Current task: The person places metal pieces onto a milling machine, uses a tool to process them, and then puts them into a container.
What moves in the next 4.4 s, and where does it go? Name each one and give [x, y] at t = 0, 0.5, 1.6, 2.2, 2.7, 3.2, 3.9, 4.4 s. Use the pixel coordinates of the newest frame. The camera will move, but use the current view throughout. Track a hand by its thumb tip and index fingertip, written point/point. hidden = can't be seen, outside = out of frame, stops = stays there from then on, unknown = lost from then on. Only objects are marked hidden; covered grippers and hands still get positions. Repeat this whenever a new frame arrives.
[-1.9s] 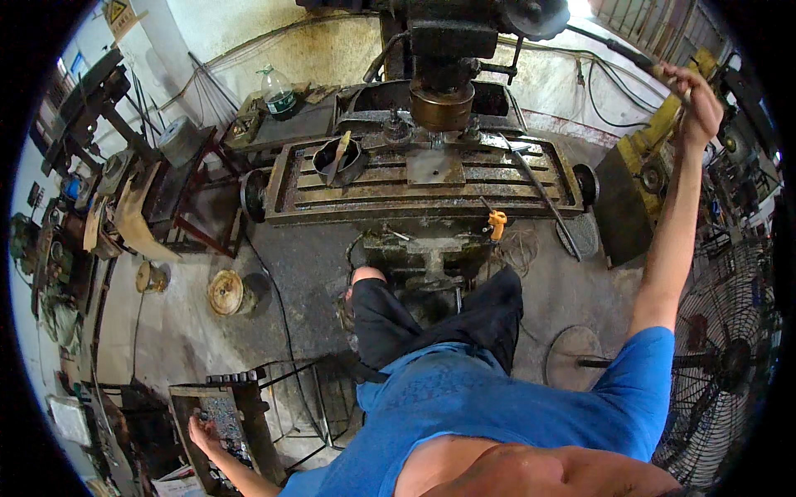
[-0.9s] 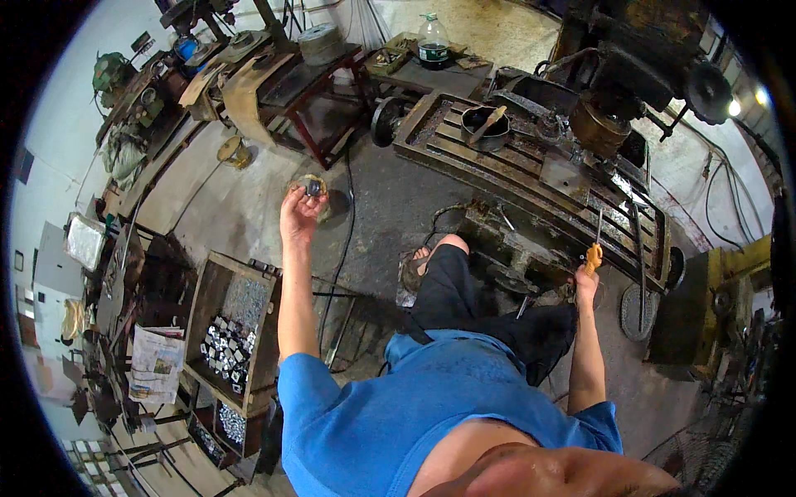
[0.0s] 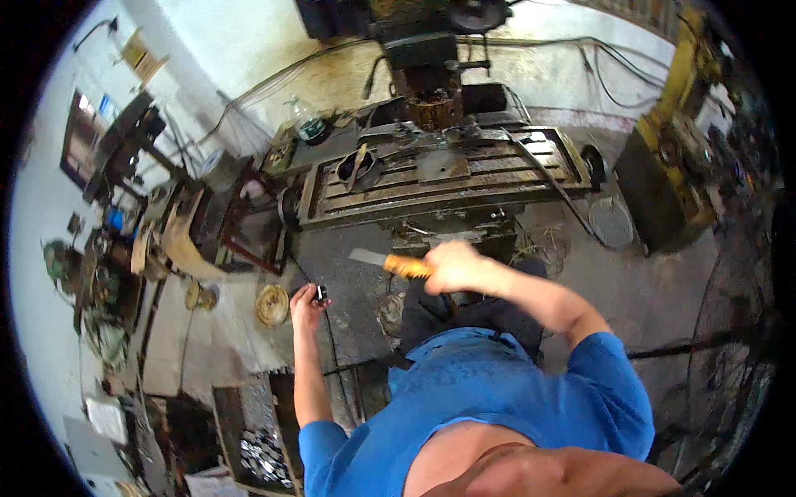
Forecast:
orange-handled file: [392, 263] [463, 156] [494, 206] [505, 203] stops
long machine feed lever: outside outside outside outside outside outside [526, 29] [529, 39]
small square metal piece: [320, 293] [345, 251] [433, 165] [447, 146] [437, 147] [445, 145] stops
left hand: [311, 287]/[315, 285] [342, 253]/[341, 242] [433, 172]/[431, 160] [449, 155]/[445, 149] [438, 153]/[431, 142] [449, 153]/[441, 142] [443, 153]/[432, 151] [448, 152]/[432, 153]
right hand: [438, 286]/[443, 274] [477, 176]/[483, 174] [514, 223]/[516, 216] [549, 216]/[546, 202] [523, 208]/[511, 210] [562, 195]/[551, 186] [644, 86]/[638, 80] [635, 106]/[635, 103]

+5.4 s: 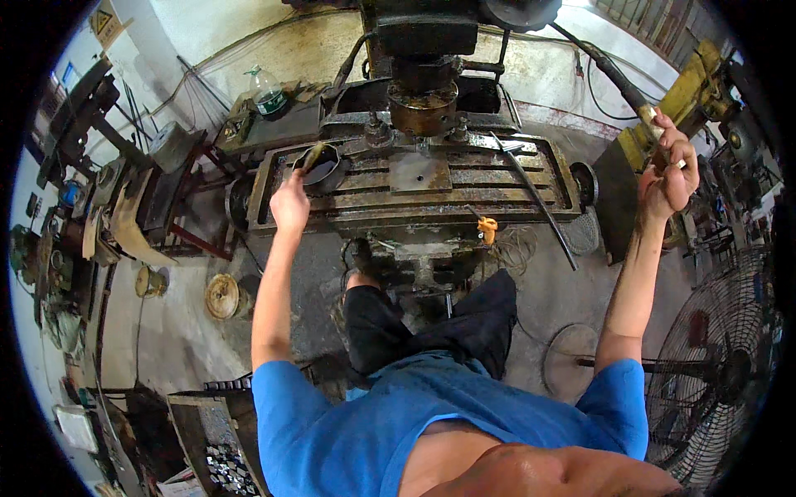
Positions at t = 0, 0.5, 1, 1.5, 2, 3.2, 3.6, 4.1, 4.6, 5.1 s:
orange-handled file: [485, 225] [485, 225] [485, 225] [485, 225] [485, 225] [485, 225] [485, 225] [502, 218] [442, 170] [358, 326]
small wooden-handled brush: [308, 163] [398, 145] [406, 154] [396, 168] [407, 165] [407, 147] [331, 149] [320, 161] stops
long machine feed lever: [617, 78] [614, 83] [606, 88] [601, 100] [609, 98] [657, 46] [670, 31] stops
left hand: [301, 180]/[300, 170] [393, 149]/[392, 144] [388, 164]/[390, 160] [378, 177]/[383, 172] [389, 175]/[391, 170] [395, 158]/[395, 153] [321, 169]/[321, 159] [271, 196]/[269, 183] [220, 291]/[216, 280] [301, 308]/[302, 297]
right hand: [669, 165]/[669, 159] [665, 169]/[666, 166] [651, 182]/[653, 181] [639, 187]/[636, 188] [643, 180]/[642, 184] unknown

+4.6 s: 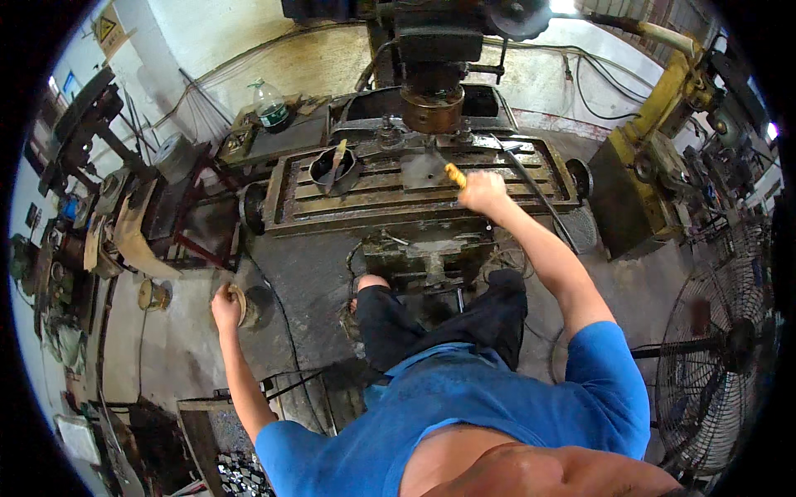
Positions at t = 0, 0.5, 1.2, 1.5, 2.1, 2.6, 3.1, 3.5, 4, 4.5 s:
orange-handled file: [450, 169] [387, 309] [355, 325] [345, 330] [293, 372] [308, 347] [325, 346] [404, 266] [476, 170] [488, 221]
small square metal piece: hidden hidden hidden hidden [210, 390] [255, 349] [277, 333] [324, 264] [421, 170] [425, 163]
left hand: [233, 295]/[229, 285] [318, 306]/[318, 296] [231, 455]/[221, 451] [239, 452]/[236, 450] [218, 393]/[208, 387] [261, 355]/[256, 350] [281, 341]/[268, 329] [333, 270]/[324, 260] [422, 176]/[419, 165] [425, 169]/[424, 160]
right hand: [467, 197]/[474, 191] [435, 311]/[439, 297] [398, 326]/[398, 314] [390, 332]/[386, 321] [338, 370]/[337, 358] [356, 350]/[356, 337] [376, 352]/[372, 336] [450, 284]/[452, 273] [494, 206]/[491, 207] [508, 243]/[509, 238]

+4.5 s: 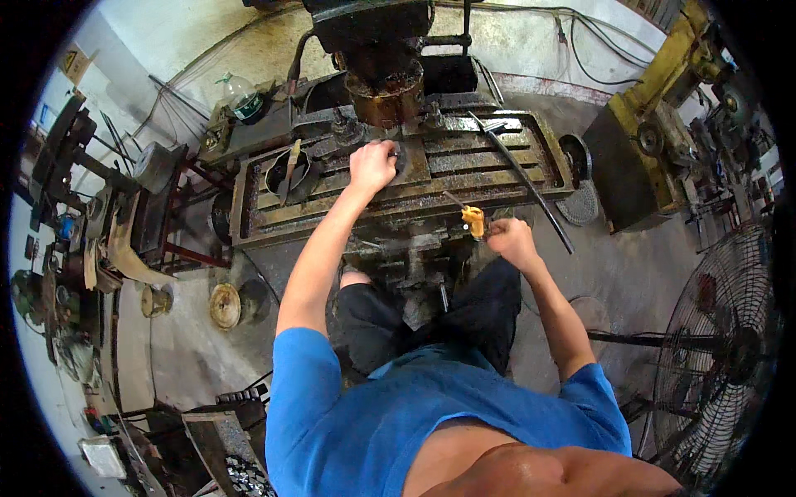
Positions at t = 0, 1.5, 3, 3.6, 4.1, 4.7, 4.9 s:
small wooden-handled brush: [290, 169] [290, 169] [367, 140] [383, 147] [388, 161] stops
long machine feed lever: hidden [612, 39] [600, 46] [591, 57] [587, 70] [586, 66] [591, 64]
left hand: [393, 158]/[392, 149] [397, 142]/[380, 146] [352, 154]/[352, 149] [367, 157]/[371, 155] [358, 174]/[364, 169] stops
right hand: [493, 239]/[495, 231] [690, 132]/[674, 103] [663, 141]/[659, 112] [650, 155]/[648, 132] [632, 164]/[631, 141] [633, 162]/[631, 137] [640, 157]/[636, 131]

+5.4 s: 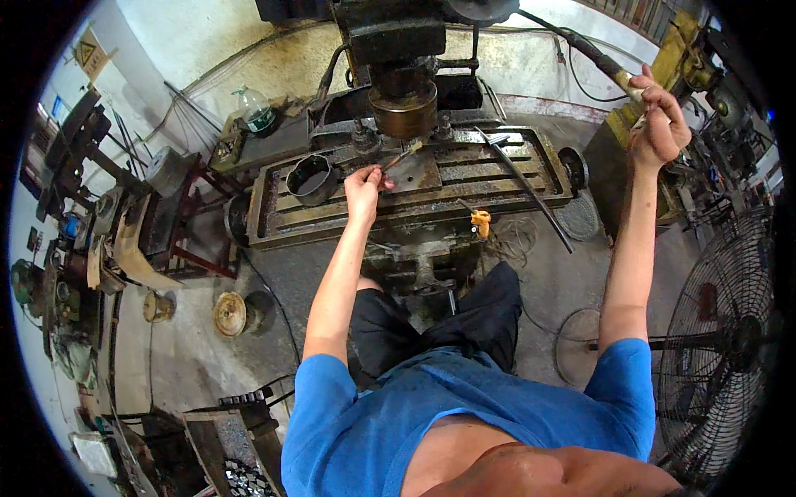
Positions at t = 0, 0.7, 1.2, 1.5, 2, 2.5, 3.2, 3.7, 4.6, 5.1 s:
orange-handled file: [479, 217] [479, 217] [477, 216] [478, 214] [364, 263] [367, 250] [399, 158] [454, 159] [432, 196] [408, 230]
small wooden-handled brush: [399, 157] [375, 156] [301, 172] stops
long machine feed lever: [595, 55] [594, 8] outside outside outside outside outside hidden hidden hidden
left hand: [377, 169]/[380, 166] [353, 173]/[356, 170] [300, 190]/[294, 184] [291, 194]/[282, 186] [306, 232]/[304, 224] [249, 271]/[253, 267] [211, 435]/[212, 435] [239, 466]/[236, 465] [253, 472]/[250, 474] [255, 470]/[248, 473]

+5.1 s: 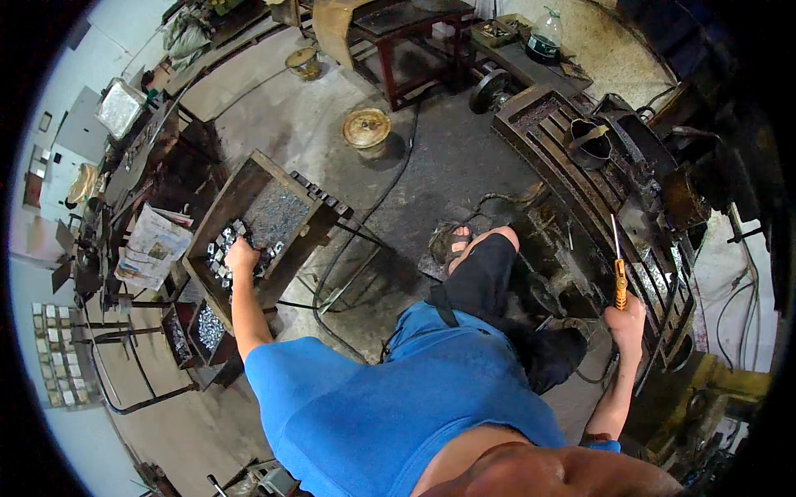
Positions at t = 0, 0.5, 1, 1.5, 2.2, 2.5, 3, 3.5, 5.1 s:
orange-handled file: [619, 265] [574, 273] [550, 225] [653, 269] [628, 303] stops
small square metal piece: hidden [274, 193] [514, 163] [629, 213] [635, 219] [644, 218] [648, 210] [642, 206] [641, 204]
left hand: [253, 251]/[243, 245] [280, 201]/[273, 189] [506, 171]/[512, 151] [625, 219]/[628, 209] [633, 222]/[636, 210] [639, 220]/[643, 215] [639, 218]/[644, 212] [640, 214]/[638, 198] [640, 213]/[631, 201]
right hand: [614, 310]/[621, 307] [575, 319]/[583, 304] [556, 275]/[563, 271] [640, 301]/[641, 302] [619, 317]/[624, 311] [612, 344]/[618, 335] [654, 364]/[662, 346] unknown

